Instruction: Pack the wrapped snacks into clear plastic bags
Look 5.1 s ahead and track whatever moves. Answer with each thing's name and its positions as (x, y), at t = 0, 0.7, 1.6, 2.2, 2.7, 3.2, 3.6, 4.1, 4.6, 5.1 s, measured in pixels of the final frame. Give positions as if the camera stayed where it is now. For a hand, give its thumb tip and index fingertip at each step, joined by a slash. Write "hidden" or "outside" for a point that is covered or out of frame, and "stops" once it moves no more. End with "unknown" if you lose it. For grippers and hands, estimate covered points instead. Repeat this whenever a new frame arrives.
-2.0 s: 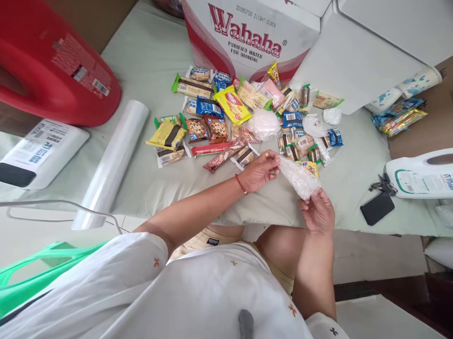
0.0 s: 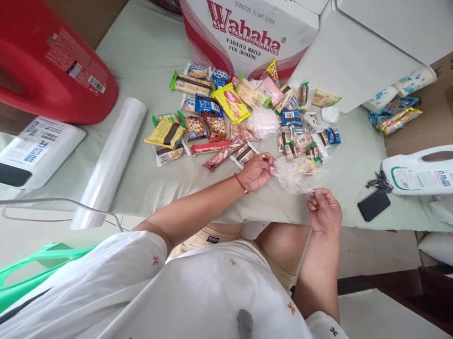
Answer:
clear plastic sheet: (296, 176) (297, 186) (276, 191) (257, 190) (262, 194) (261, 197) (248, 207) (244, 198) (245, 195) (247, 194)
left hand: (272, 170)/(270, 162) (280, 149)/(275, 162) (260, 147)/(262, 159) (223, 148)/(226, 162) (243, 184)/(235, 185) (239, 172)/(230, 185) (232, 175)/(227, 188) (222, 169)/(218, 182) (225, 176)/(219, 188) (224, 177)/(216, 188)
right hand: (316, 189)/(317, 192) (331, 198)/(330, 203) (298, 186)/(297, 187) (291, 202)/(292, 199) (298, 192)/(299, 193) (303, 203)/(304, 204) (286, 198)/(281, 185) (281, 199)/(278, 186) (285, 197)/(282, 190) (288, 188)/(289, 184)

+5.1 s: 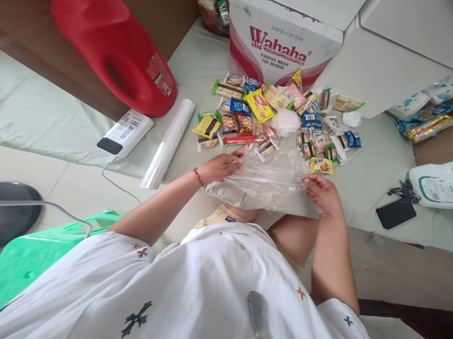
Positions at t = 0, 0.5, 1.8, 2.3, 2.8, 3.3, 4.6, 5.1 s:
clear plastic sheet: (265, 181) (271, 176) (279, 185) (283, 187) (268, 189) (270, 183) (270, 199) (267, 200)
yellow Nabati wafer packet: (260, 105) (260, 105) (260, 105) (260, 105) (260, 105) (251, 93) (266, 185) (266, 185)
left hand: (249, 163)/(240, 173) (253, 148)/(255, 157) (259, 156)/(255, 163) (269, 182)/(271, 182) (249, 176)/(254, 166) (250, 180)/(253, 163) (238, 201)/(247, 200) (241, 206)/(247, 203)
right hand: (302, 178)/(303, 177) (299, 175)/(301, 176) (258, 211)/(258, 216) (254, 204)/(251, 205) (270, 127)/(271, 127) (255, 115)/(262, 85) (295, 196)/(288, 192) (291, 208)/(285, 207)

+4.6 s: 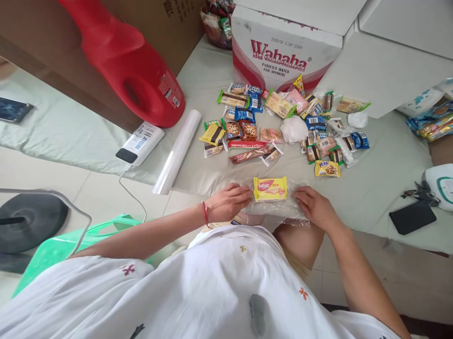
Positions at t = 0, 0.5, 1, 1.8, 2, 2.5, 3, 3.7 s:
clear plastic sheet: (275, 202) (272, 204) (269, 182) (277, 181) (277, 181) (270, 178) (270, 180) (266, 180)
yellow Nabati wafer packet: (270, 189) (270, 189) (270, 180) (271, 180) (271, 181) (270, 178) (270, 180) (266, 180)
left hand: (243, 205)/(252, 204) (246, 210)/(252, 207) (245, 184)/(241, 172) (264, 185)/(272, 183) (263, 188)/(267, 185) (264, 183)/(265, 185) (257, 199)/(270, 181) (263, 180)/(268, 177)
right hand: (300, 199)/(293, 196) (297, 212)/(290, 210) (293, 174)/(297, 171) (288, 186)/(278, 180) (294, 179)/(301, 170) (268, 181)/(264, 175) (259, 203)/(258, 186) (270, 184)/(266, 175)

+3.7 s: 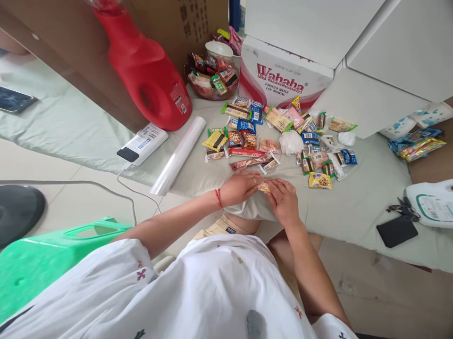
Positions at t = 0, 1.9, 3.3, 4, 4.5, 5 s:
clear plastic sheet: (264, 187) (206, 151) hidden hidden hidden hidden
yellow Nabati wafer packet: (264, 187) (207, 151) hidden hidden hidden hidden
pink translucent bowl: (213, 80) (213, 80) (242, 107) (307, 80) (365, 177) (387, 176)
bunch of assorted wrapped snacks: (212, 74) (212, 74) (237, 102) (275, 122) (271, 114) (271, 114)
left hand: (261, 187)/(266, 185) (210, 145)/(213, 151) (236, 124)/(233, 124) (266, 95)/(261, 105) unknown
right hand: (267, 191)/(264, 183) (349, 181)/(346, 186) (331, 209)/(327, 204) (332, 209)/(328, 204) (340, 225)/(341, 215) (369, 200)/(366, 198)

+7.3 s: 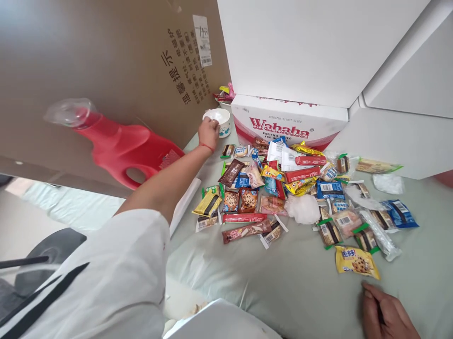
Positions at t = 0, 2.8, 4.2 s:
white paper cup with blue print: (220, 122) outside hidden
roll of clear plastic: (184, 205) (184, 205) (184, 229)
crumpled wad of clear plastic: (214, 116) (375, 182) (375, 182)
left hand: (219, 126)/(221, 129) (330, 286)/(327, 275) (171, 245)/(166, 259)
right hand: (364, 299)/(363, 285) outside unknown

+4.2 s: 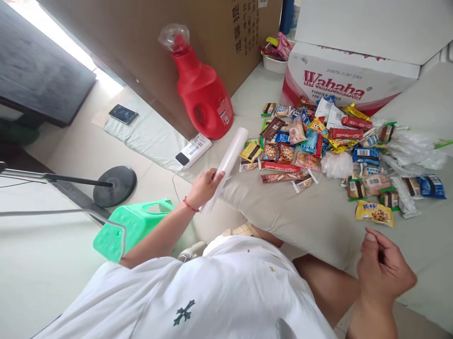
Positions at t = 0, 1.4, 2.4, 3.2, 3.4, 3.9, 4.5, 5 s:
roll of clear plastic: (224, 169) (315, 201) (313, 210) (313, 209) (313, 210) (312, 209) (312, 219) (313, 212)
left hand: (225, 171)/(220, 181) (311, 217)/(295, 211) (316, 225)/(297, 219) (316, 223)/(298, 218) (316, 223)/(298, 218) (315, 222)/(297, 217) (316, 219)/(299, 218) (318, 220)/(300, 216)

